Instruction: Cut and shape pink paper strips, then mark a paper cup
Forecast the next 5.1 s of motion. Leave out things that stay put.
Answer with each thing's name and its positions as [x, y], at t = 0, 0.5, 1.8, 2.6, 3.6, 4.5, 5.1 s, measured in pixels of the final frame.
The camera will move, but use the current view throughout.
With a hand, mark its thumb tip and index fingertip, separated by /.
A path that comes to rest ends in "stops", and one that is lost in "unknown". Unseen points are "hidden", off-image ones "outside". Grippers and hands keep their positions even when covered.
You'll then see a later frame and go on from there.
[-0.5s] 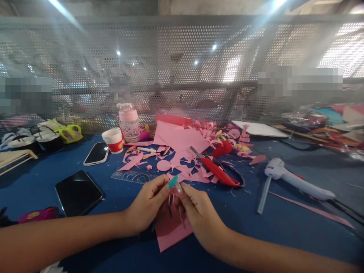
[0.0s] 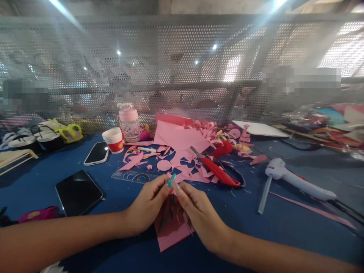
left hand: [174, 183]/[173, 194] [171, 178]/[174, 191] [178, 186]/[174, 200] [177, 183]/[173, 197] [183, 201]/[182, 208] [184, 195]/[185, 207] [175, 189]/[169, 202]
right hand: [175, 186]/[177, 203] [174, 184]/[177, 204] [178, 181]/[180, 202] [178, 184]/[180, 204] [173, 190]/[181, 200] [174, 193]/[183, 200] [179, 181]/[181, 198]

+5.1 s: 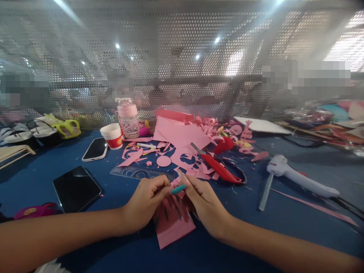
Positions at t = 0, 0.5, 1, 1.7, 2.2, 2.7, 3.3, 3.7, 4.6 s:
left hand: [176, 185]/[169, 199] [174, 182]/[174, 197] [175, 185]/[169, 198] [180, 187]/[175, 198] [176, 184]/[170, 197] [174, 181]/[170, 193] [176, 181]/[174, 193] [179, 184]/[172, 193] [175, 180]/[170, 194]
right hand: [180, 177]/[182, 195] [176, 185]/[182, 199] [177, 183]/[180, 199] [178, 188]/[180, 201] [178, 184]/[180, 199] [179, 181]/[179, 200] [179, 183]/[181, 198] [178, 186]/[179, 199] [177, 186]/[183, 202]

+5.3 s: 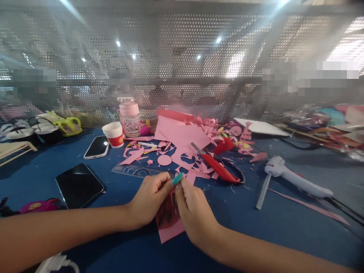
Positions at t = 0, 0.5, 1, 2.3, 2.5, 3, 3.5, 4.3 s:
pink paper strip: [177, 185] [169, 190] [168, 192] [175, 198] [178, 189] stops
right hand: [176, 184]/[174, 194] [175, 182]/[179, 196] [175, 182]/[177, 196] [171, 195]/[174, 200] [181, 176]/[181, 197] [176, 179]/[175, 195] stops

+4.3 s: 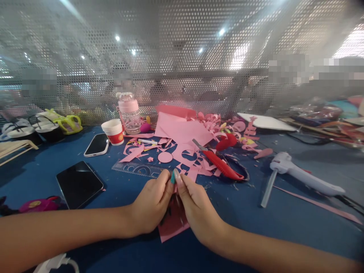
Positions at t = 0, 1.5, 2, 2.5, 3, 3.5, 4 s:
pink paper strip: [175, 188] [173, 187] [170, 193] [171, 197] [171, 190] [168, 182] [175, 176]
left hand: [174, 178]/[173, 189] [170, 180]/[170, 188] [171, 171]/[170, 186] [180, 180]/[170, 185] [176, 171]/[169, 185] [168, 166]/[160, 177] [165, 162]/[167, 170]
right hand: [175, 176]/[177, 194] [176, 178]/[176, 196] [179, 178]/[182, 194] [179, 177]/[184, 191] [179, 172]/[179, 187] [175, 180]/[170, 176] [182, 176]/[175, 176]

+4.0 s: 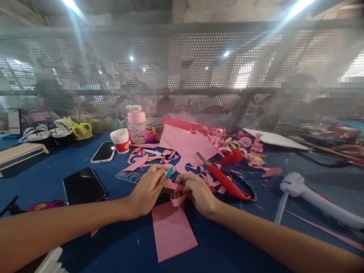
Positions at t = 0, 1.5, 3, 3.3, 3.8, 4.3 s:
pink paper strip: [177, 190] [170, 189] [171, 187] [171, 188] [170, 193] [169, 196]
left hand: [168, 174]/[169, 183] [164, 171]/[168, 184] [164, 168]/[168, 179] [167, 169]/[170, 178] [173, 175]/[172, 188] [173, 182]/[170, 191]
right hand: [183, 190]/[177, 189] [170, 180]/[176, 189] [171, 179]/[173, 186] [171, 179]/[174, 186] [168, 190]/[175, 194] [167, 194]/[173, 194]

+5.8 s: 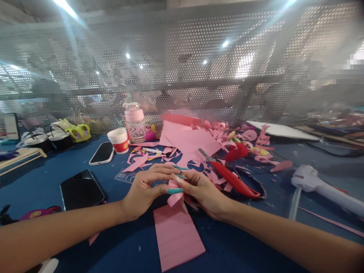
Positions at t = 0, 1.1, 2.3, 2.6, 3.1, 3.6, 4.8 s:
pink paper strip: [175, 194] [174, 197] [203, 215] [197, 224] [201, 220] [211, 220] [206, 222]
left hand: [176, 189]/[180, 180] [173, 175]/[171, 189] [171, 177]/[166, 192] [172, 180]/[166, 193] [167, 176]/[172, 191] [177, 189]/[175, 197] [172, 179]/[169, 191]
right hand: [173, 179]/[173, 187] [174, 176]/[179, 187] [188, 189]/[182, 184] [173, 185]/[177, 194] [174, 181]/[180, 194] [174, 181]/[181, 197] [172, 181]/[176, 192]

